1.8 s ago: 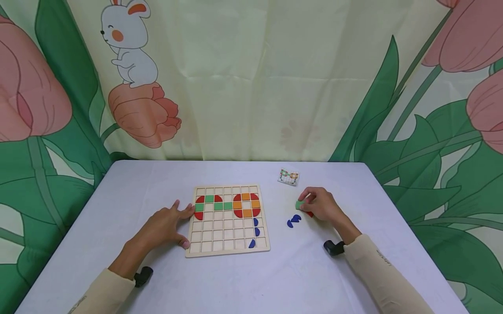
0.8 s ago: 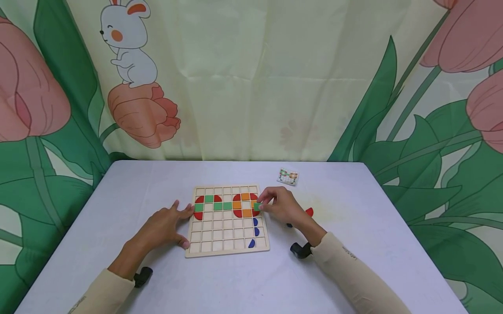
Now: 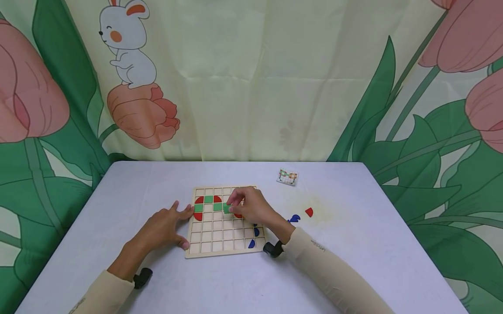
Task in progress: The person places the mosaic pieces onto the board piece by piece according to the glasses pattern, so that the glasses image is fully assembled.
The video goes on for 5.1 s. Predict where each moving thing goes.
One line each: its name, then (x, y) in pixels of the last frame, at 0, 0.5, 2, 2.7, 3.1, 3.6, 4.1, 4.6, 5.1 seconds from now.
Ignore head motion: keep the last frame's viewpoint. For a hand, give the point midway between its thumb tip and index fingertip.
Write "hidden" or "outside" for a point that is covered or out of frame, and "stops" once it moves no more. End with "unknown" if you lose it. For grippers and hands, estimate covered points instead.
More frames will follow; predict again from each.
green square tile: (227, 209) (214, 211) (206, 217) stops
right hand: (230, 209) (218, 212) (210, 215) (230, 213) (248, 212) (273, 210) (297, 209) (312, 210) (310, 211)

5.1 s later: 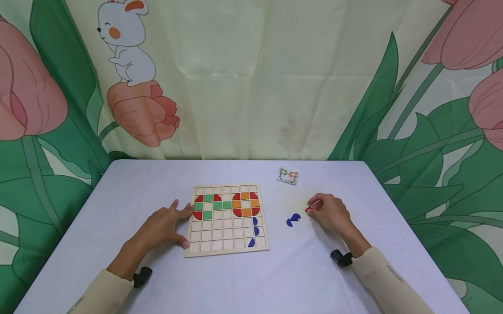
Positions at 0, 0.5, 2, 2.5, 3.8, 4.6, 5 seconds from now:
red quarter-circle tile: (309, 209) (306, 209) (240, 212) (223, 213) (215, 215) stops
right hand: (311, 210) (307, 210) (245, 211) (227, 212) (218, 214) (230, 210) (247, 206)

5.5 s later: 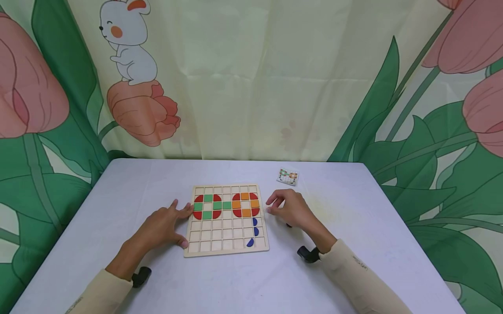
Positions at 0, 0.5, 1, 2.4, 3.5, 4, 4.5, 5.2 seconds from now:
blue semicircle tile: (288, 225) (288, 225) (289, 224) (256, 223) (205, 219) (199, 222) stops
right hand: (269, 209) (283, 215) (291, 224) (258, 223) (206, 219) (200, 220) (199, 225) (208, 224)

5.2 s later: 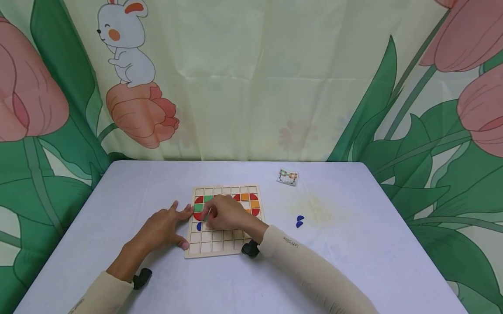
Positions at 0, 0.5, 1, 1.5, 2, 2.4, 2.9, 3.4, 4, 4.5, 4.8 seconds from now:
blue semicircle tile: (299, 224) (299, 224) (299, 224) (299, 224) (298, 224) (296, 226) (289, 227) (275, 224) (239, 220) (213, 223) (204, 228)
right hand: (207, 225) (231, 223) (260, 224) (292, 221) (301, 226) (299, 228) (293, 230) (278, 226) (242, 222) (215, 225) (206, 228)

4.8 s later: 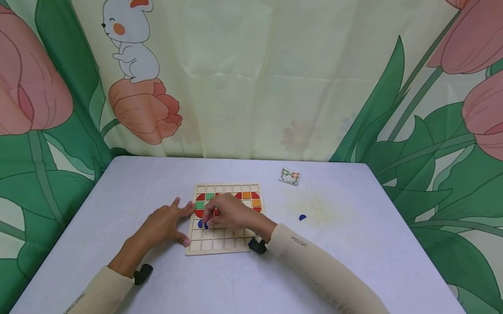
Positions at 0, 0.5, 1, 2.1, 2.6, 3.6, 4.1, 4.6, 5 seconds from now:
blue semicircle tile: (206, 226) (200, 233) stops
blue semicircle tile: (303, 217) (303, 217) (303, 217) (303, 217) (303, 217) (302, 218) (299, 219) (296, 217) (281, 219)
right hand: (208, 226) (200, 233) (199, 234) (219, 222) (250, 219) (305, 214) (299, 216) (298, 219) (284, 222)

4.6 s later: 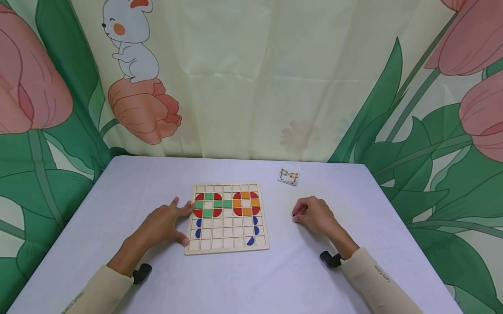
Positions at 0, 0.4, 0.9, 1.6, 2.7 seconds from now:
blue semicircle tile: (294, 216) (280, 219) (260, 222) (232, 230) (205, 243)
right hand: (297, 219) (282, 221) (261, 224) (232, 228) (204, 240)

